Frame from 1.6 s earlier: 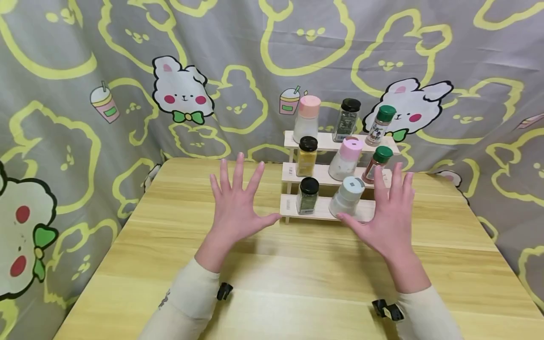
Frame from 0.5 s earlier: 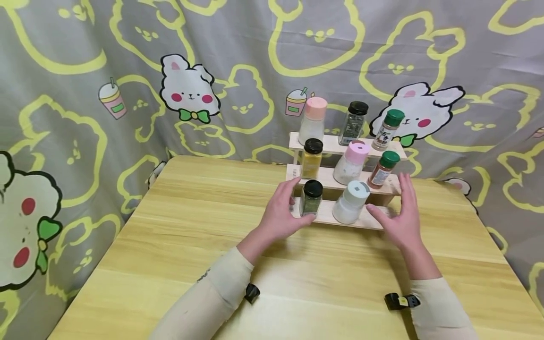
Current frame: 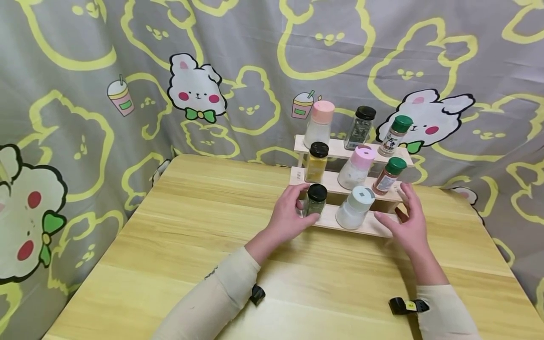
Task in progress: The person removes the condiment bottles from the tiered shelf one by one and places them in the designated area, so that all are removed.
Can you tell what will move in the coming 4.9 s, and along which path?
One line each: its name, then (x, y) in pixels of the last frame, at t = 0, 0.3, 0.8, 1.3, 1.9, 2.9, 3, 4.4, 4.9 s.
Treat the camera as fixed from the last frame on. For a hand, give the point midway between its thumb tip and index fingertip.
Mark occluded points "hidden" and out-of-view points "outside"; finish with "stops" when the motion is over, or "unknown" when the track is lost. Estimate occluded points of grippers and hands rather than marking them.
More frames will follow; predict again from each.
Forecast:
black-capped jar of green herbs: (314, 201) (315, 201) (315, 201) (314, 201) (306, 198) (279, 182) (278, 181) (267, 165) (267, 166)
left hand: (315, 201) (316, 202) (315, 205) (314, 204) (306, 200) (279, 184) (278, 184) (266, 167) (266, 168)

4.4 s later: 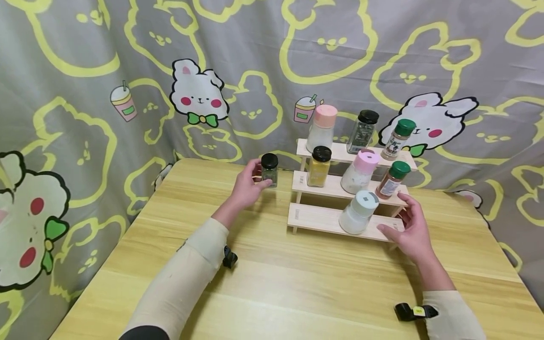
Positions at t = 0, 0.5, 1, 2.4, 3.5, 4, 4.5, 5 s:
left hand: (268, 171) (268, 172) (268, 173) (267, 176) (263, 173) (266, 166) (273, 160) (288, 159)

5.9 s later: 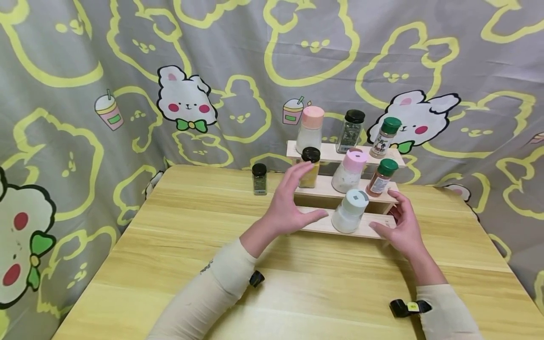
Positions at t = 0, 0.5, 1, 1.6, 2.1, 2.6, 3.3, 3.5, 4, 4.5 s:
white shaker with light blue cap: (350, 211) (350, 211) (350, 211) (351, 209) (350, 209) (350, 209) (351, 211) (349, 211) (342, 210) (326, 206)
left hand: (321, 191) (341, 202) (348, 205) (356, 206) (357, 206) (357, 206) (357, 209) (356, 209) (348, 208) (331, 206)

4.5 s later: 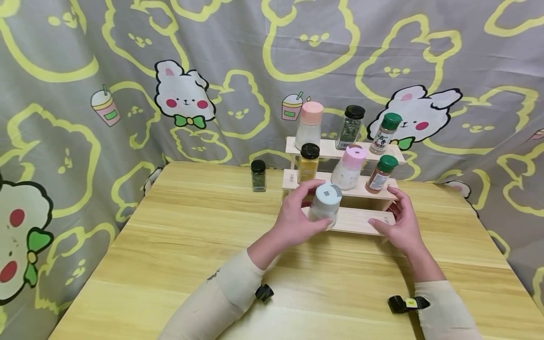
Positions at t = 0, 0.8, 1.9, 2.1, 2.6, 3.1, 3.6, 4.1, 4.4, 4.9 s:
white shaker with light blue cap: (325, 203) (290, 194) (247, 186) (240, 184) (232, 179) (230, 176) stops
left hand: (330, 203) (292, 190) (247, 182) (240, 180) (231, 174) (229, 171) stops

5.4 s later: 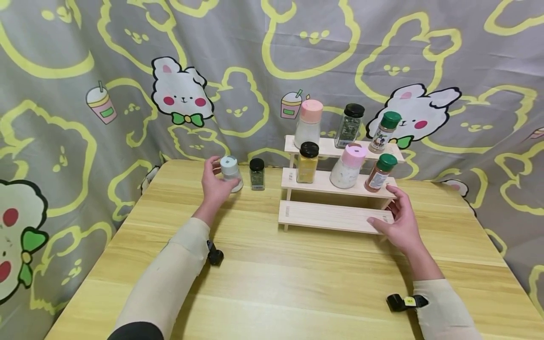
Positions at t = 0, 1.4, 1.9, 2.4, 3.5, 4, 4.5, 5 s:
left hand: (228, 168) (234, 148) (249, 143) (265, 145) (302, 157) (310, 159) stops

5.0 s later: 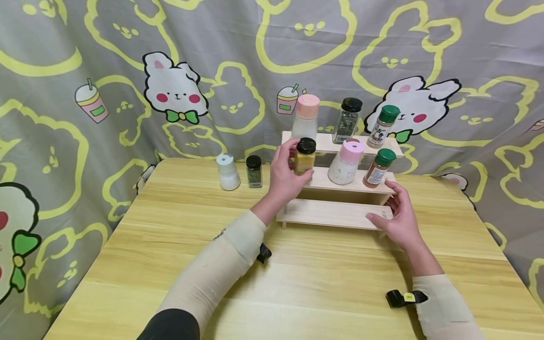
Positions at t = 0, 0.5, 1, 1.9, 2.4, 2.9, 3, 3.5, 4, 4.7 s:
black-capped jar of yellow spice: (304, 158) (304, 157) (302, 156) (269, 153) (247, 150) (225, 148) (219, 148) (201, 150) (191, 154) (192, 161)
left hand: (308, 155) (308, 155) (304, 154) (271, 152) (245, 148) (224, 146) (218, 146) (199, 148) (191, 153) (190, 160)

